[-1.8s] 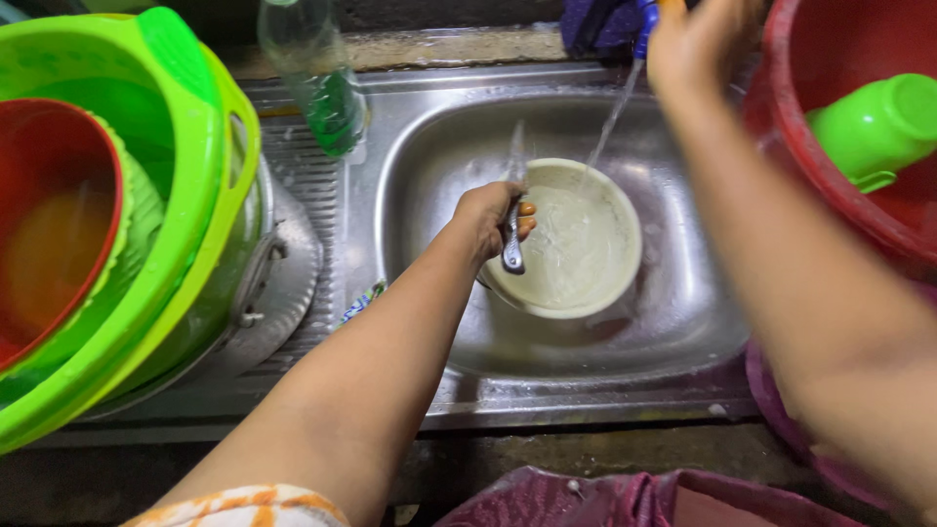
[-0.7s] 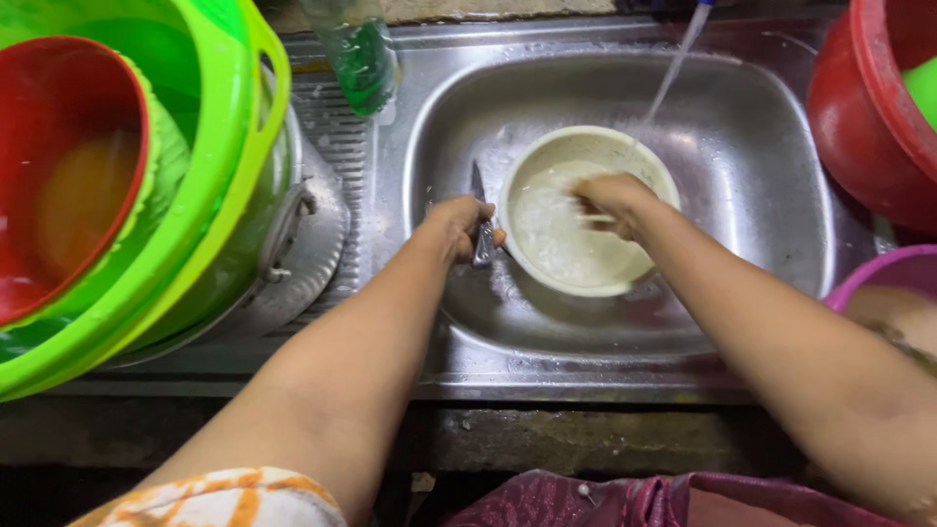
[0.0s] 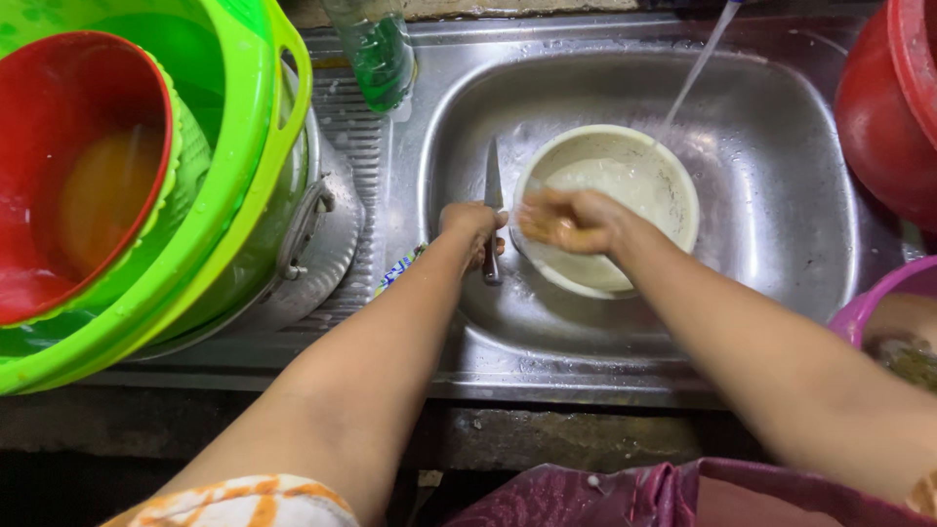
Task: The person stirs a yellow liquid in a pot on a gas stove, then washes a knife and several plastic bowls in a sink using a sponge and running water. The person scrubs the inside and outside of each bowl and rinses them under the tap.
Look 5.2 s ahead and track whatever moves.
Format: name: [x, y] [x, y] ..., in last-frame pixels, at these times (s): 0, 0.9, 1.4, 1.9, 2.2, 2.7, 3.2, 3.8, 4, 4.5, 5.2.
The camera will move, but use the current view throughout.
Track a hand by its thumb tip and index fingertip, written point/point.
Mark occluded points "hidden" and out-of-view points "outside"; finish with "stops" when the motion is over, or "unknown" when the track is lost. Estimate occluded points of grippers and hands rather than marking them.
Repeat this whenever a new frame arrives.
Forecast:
kitchen knife: [492, 212] [616, 161] [622, 144] [627, 134] [580, 139] outside outside outside outside outside hidden
small red bowl: [70, 176] [70, 176] [70, 176] [70, 176] [70, 176] [70, 176] [70, 176] [70, 176] [70, 176] [69, 199] outside
small lime green bowl: [124, 198] [124, 198] [124, 198] [124, 198] [124, 198] [124, 198] [124, 198] [124, 198] [124, 198] [110, 220] [63, 29]
left hand: [503, 215]/[494, 211] [636, 168]/[637, 155] [640, 151]/[639, 140] [627, 131]/[633, 135] [590, 128]/[580, 129] outside outside outside outside outside outside
right hand: [548, 195]/[532, 203] [648, 103]/[649, 103] [652, 86]/[647, 89] [652, 83]/[653, 63] [614, 155]/[609, 112] outside outside outside outside [75, 147]/[123, 117] outside

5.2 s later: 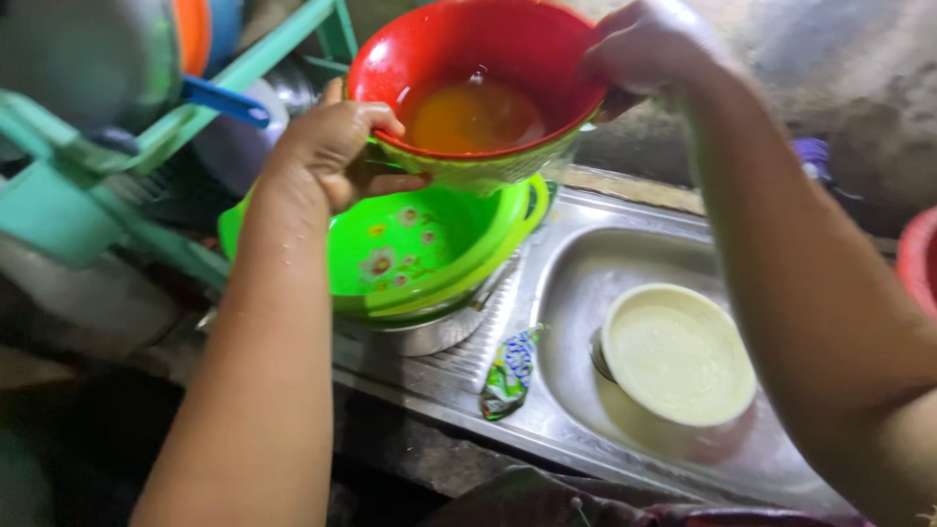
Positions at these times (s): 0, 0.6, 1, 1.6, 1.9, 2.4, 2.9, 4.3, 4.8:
white plastic bowl: [678, 354] [700, 346] [738, 348] [760, 337] [760, 342] [795, 337] [826, 287] outside [749, 298]
small red bowl: [477, 81] [731, 191] [679, 243] [644, 286] [638, 295] [660, 296] [667, 288] [795, 258] [713, 287]
small lime green bowl: [483, 139] [713, 232] hidden hidden hidden hidden [684, 326] [879, 373] [879, 373]
left hand: [399, 130]/[381, 86] [649, 231]/[618, 186] [620, 278]/[590, 231] [599, 316]/[575, 281] [582, 324]/[562, 302] [635, 373]/[631, 348] [670, 329]/[681, 320] [718, 255]/[716, 254] [646, 315]/[655, 301]
right hand: [577, 70]/[573, 69] [682, 419]/[683, 409] [740, 430]/[748, 431] [780, 395]/[825, 417] [761, 385]/[758, 396] [816, 407]/[819, 405] [880, 368]/[871, 369] outside [811, 364]/[801, 365]

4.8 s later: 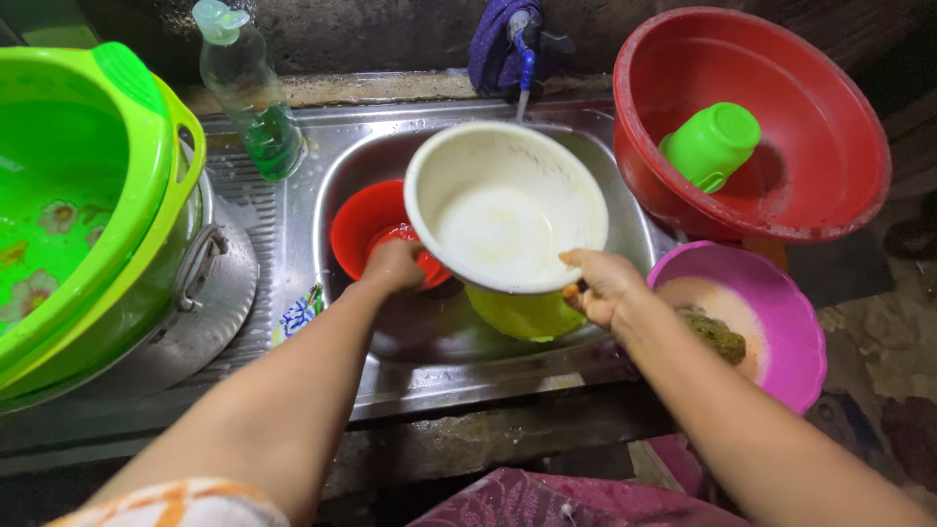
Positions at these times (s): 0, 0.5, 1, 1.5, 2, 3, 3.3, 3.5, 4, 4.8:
white plastic bowl: [505, 206] [496, 229] [531, 283] [712, 364] [720, 368] stops
small red bowl: [384, 234] [406, 235] [406, 235] [406, 235] [406, 235] [394, 185] [395, 147] [360, 153] [425, 234] [434, 270]
small lime green bowl: [527, 300] [527, 300] [527, 300] [527, 300] [545, 276] [503, 209] [496, 246] [471, 284] [423, 302] hidden
pink plastic bowl: [735, 329] [735, 329] [656, 292] [702, 353] [718, 359] stops
left hand: [417, 263]/[424, 243] [414, 244]/[422, 223] [467, 261]/[476, 236] [587, 328]/[607, 298] [483, 282]/[488, 277] [396, 206]/[389, 194] [376, 160]/[370, 135] [330, 163]/[333, 157] [384, 262]/[389, 256] [397, 309]/[383, 302]
right hand: [563, 252]/[560, 255] [593, 275]/[633, 258] [588, 343]/[586, 327] [597, 365]/[607, 347] [630, 339]/[661, 292] [558, 178]/[551, 180] [531, 244]/[520, 235] [501, 309]/[482, 286] [474, 347]/[467, 327] unknown

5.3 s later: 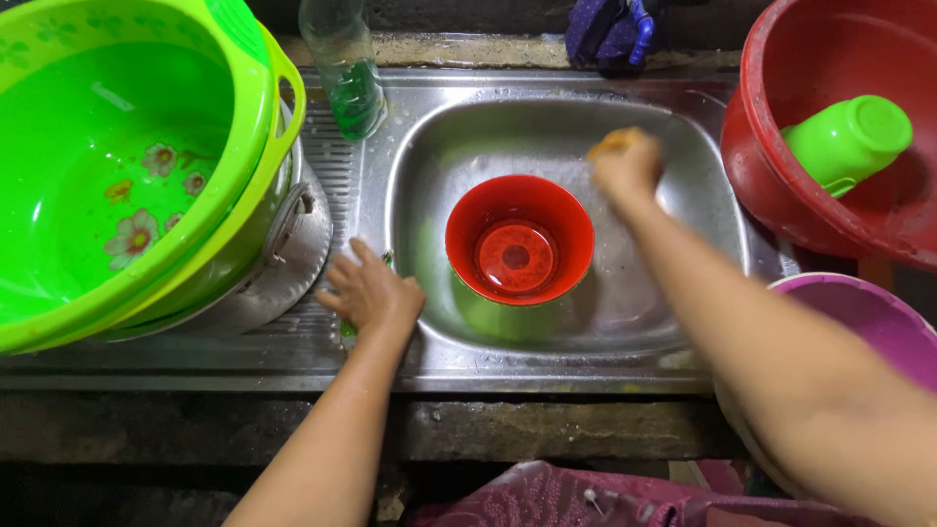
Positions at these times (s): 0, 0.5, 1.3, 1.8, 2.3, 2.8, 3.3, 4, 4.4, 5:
small red bowl: [520, 239] [520, 239] [520, 239] [520, 239] [512, 237] [505, 230] [508, 248] [513, 258] [524, 261] [520, 264]
green and white dish soap packet: [359, 307] [449, 280] [491, 287] [355, 286] [346, 288] stops
olive green scrubbing sponge: [830, 387] [830, 387] [830, 387] [830, 387] [830, 387] [812, 364] [562, 252] [501, 264] [513, 243] [511, 261]
left hand: [407, 281]/[352, 241] [458, 248]/[456, 252] [511, 250]/[512, 255] [404, 270]/[391, 254] [483, 267]/[436, 252] [459, 267]/[430, 259] [453, 277]/[440, 271] [455, 280]/[447, 272] [468, 282]/[454, 273] [464, 287]/[455, 278]
right hand: [604, 157]/[606, 145] [495, 246]/[489, 236] [509, 224]/[503, 230] [584, 235]/[583, 243] [764, 299]/[761, 287] [788, 338]/[782, 328] [556, 249]/[565, 207] [522, 272]/[523, 270] [531, 256]/[533, 256] [524, 265]/[522, 264]

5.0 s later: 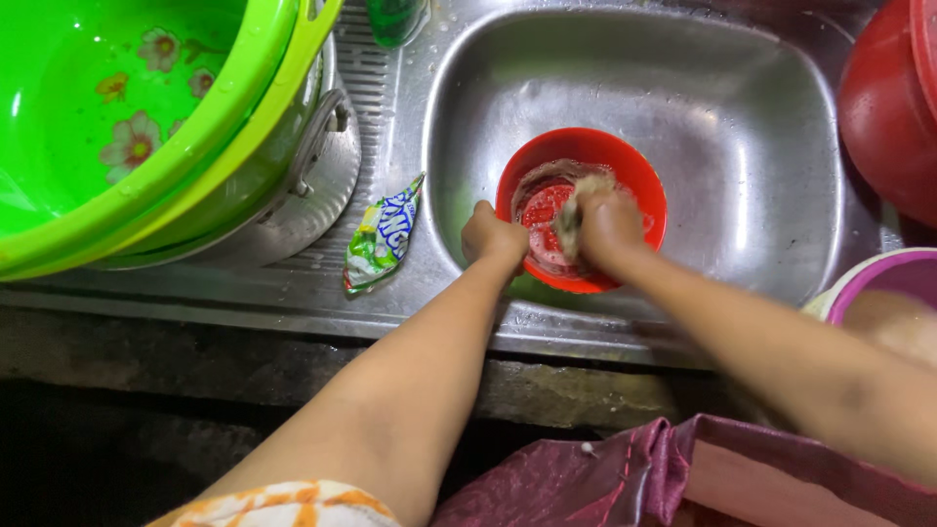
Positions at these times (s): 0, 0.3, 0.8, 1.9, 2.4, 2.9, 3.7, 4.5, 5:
small red bowl: [580, 209] [588, 210] [595, 209] [588, 204] [589, 199] [588, 204] [586, 202] [603, 119] [609, 146]
olive green scrubbing sponge: [583, 214] [541, 199] [547, 196] [545, 196] [538, 191] [537, 196] [560, 236] [643, 220] [727, 296]
left hand: [515, 233]/[503, 222] [521, 232]/[505, 220] [527, 230]/[511, 220] [523, 228]/[511, 219] [521, 226]/[512, 217] [517, 230]/[508, 219] [525, 225]/[506, 213] [546, 85]/[567, 99] [558, 133]/[571, 132]
right hand: [581, 208]/[578, 207] [554, 197]/[548, 196] [561, 206]/[557, 199] [565, 190]/[564, 184] [560, 173]/[551, 179] [559, 187]/[548, 190] [552, 218]/[556, 208] [595, 230]/[590, 192] [628, 268]/[623, 240]

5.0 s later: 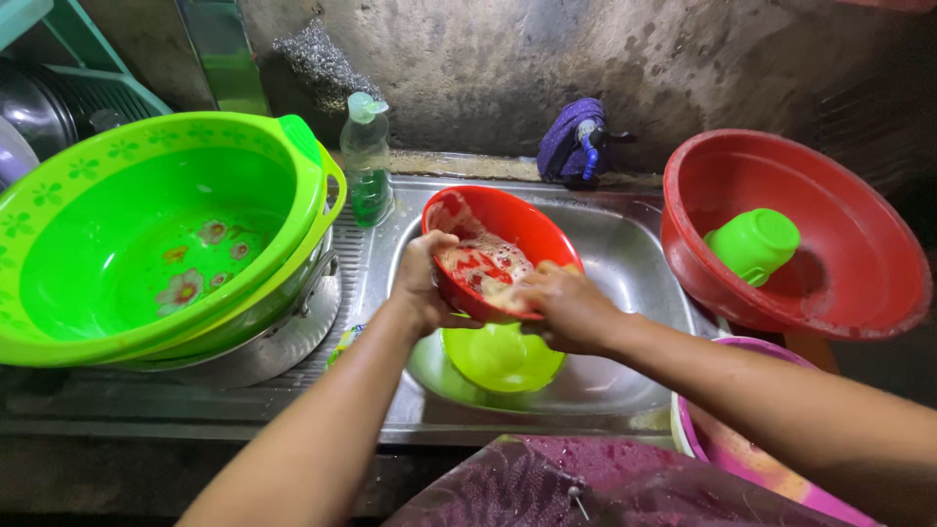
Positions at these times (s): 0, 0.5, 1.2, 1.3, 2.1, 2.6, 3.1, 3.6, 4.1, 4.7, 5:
small red bowl: [501, 253] [508, 230] [523, 234] [529, 236] [516, 239] [511, 219] [495, 209] [486, 212] [495, 218] [494, 216] [526, 217]
olive green scrubbing sponge: [524, 290] [487, 263] [486, 249] [478, 232] [477, 252] [467, 231] [472, 256] [502, 263] [493, 216] [485, 254] [468, 159]
left hand: [463, 238]/[479, 246] [462, 230]/[483, 236] [474, 237]/[498, 247] [476, 238]/[501, 247] [477, 244]/[467, 224] [468, 220]/[451, 205] [442, 185]/[460, 186] [441, 210]/[441, 204] [439, 211]/[459, 215] [435, 205]/[457, 214] [445, 196]/[483, 206]
right hand: [516, 326]/[510, 307] [489, 285]/[501, 291] [481, 264]/[472, 249] [476, 257]/[472, 238] [470, 262]/[472, 250] [463, 239]/[449, 251] [484, 305]/[473, 278] [476, 307]/[481, 289] [479, 254]/[481, 245] [472, 258]/[472, 248] [455, 166]/[459, 151]

